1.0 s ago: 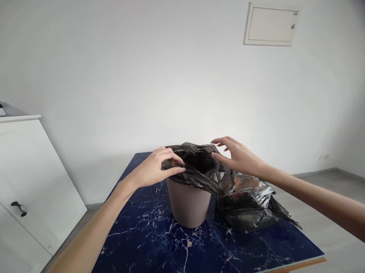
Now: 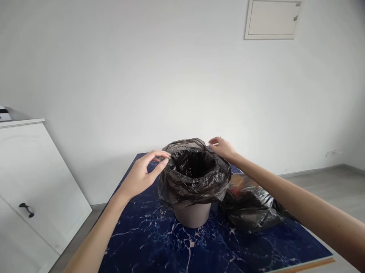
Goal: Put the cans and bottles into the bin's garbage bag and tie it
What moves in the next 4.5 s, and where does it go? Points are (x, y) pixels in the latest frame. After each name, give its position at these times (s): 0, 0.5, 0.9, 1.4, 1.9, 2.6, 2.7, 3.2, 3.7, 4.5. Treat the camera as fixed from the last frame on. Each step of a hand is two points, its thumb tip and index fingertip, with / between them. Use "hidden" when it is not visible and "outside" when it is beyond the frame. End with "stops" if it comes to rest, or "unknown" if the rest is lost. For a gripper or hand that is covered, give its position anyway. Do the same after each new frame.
small mauve plastic bin: (192, 207) (192, 207) (192, 207) (192, 206) (205, 168) (221, 168) stops
black bin liner: (194, 173) (192, 176) (193, 178) (192, 177) (206, 149) (226, 150) stops
left hand: (167, 162)/(169, 160) (167, 145)/(179, 151) (162, 164)/(172, 162) (149, 190)/(151, 193) (151, 197)/(153, 200) (152, 198)/(154, 201) (152, 198)/(154, 201) (154, 200)/(155, 204) (157, 203)/(154, 212) (158, 205)/(149, 215)
right hand: (206, 145)/(205, 144) (205, 143)/(192, 152) (214, 151)/(209, 152) (209, 163)/(208, 153) (218, 141)/(220, 140) (241, 141)/(247, 142) (243, 145)/(252, 140) (202, 238)/(203, 248) (204, 229)/(203, 239) (205, 230)/(204, 240)

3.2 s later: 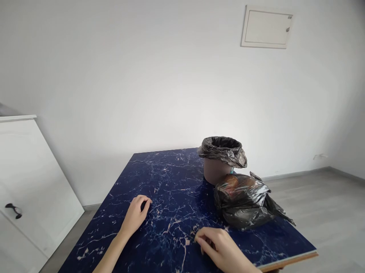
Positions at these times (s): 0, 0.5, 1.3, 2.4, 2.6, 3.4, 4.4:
left hand: (151, 200)/(151, 204) (154, 203)/(150, 212) (155, 205)/(146, 215) stops
right hand: (198, 236)/(198, 246) (200, 227)/(199, 237) (201, 229)/(199, 238) (201, 229)/(199, 238) (201, 229)/(199, 238) (201, 228)/(199, 237) (203, 233)/(201, 241)

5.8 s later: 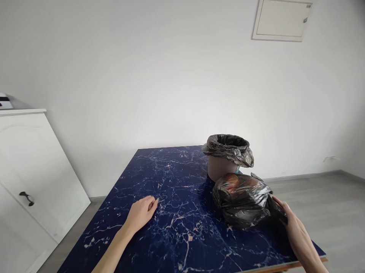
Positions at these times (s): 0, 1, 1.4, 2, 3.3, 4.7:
filled black garbage bag: (244, 200) (203, 206) (193, 209) (198, 201) (202, 196) (195, 206)
left hand: (158, 200)/(149, 210) (158, 200)/(150, 210) (159, 201)/(150, 210) (197, 221)/(187, 230) (209, 214)/(205, 226) unknown
right hand: (281, 203)/(271, 195) (231, 246)/(219, 227) (213, 228)/(207, 239) (197, 237)/(206, 259) (205, 232)/(209, 243) (209, 250)/(201, 251)

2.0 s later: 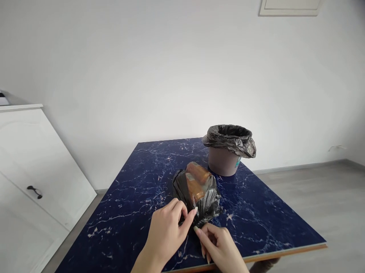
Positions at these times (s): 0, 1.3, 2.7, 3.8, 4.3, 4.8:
filled black garbage bag: (196, 193) (200, 188) (194, 198) (190, 204) (186, 204) (182, 201)
left hand: (195, 212)/(185, 222) (207, 205)/(202, 217) unknown
right hand: (195, 228)/(204, 248) (203, 222)/(207, 233) (207, 239)/(200, 240) (205, 247)/(196, 244) (202, 244)/(197, 242) (200, 242)/(196, 231)

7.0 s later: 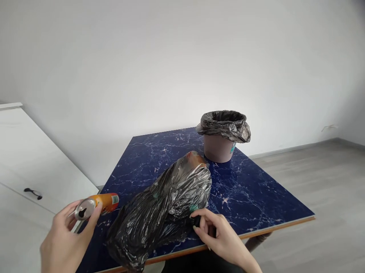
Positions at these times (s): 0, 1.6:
filled black garbage bag: (165, 206) (171, 197)
orange soda can: (97, 206) (107, 190)

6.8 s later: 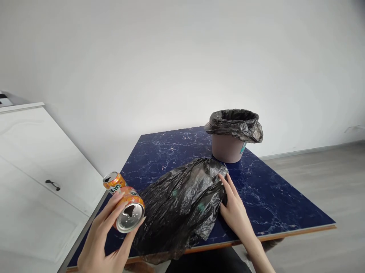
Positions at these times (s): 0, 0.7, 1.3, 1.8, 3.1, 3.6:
orange soda can: (129, 210) (128, 210) (129, 206) (125, 194) (126, 188) (126, 188)
left hand: (138, 220)/(126, 202) (137, 220)/(124, 206) (137, 213)/(125, 197) (133, 193)/(114, 187) (133, 227)/(126, 238) unknown

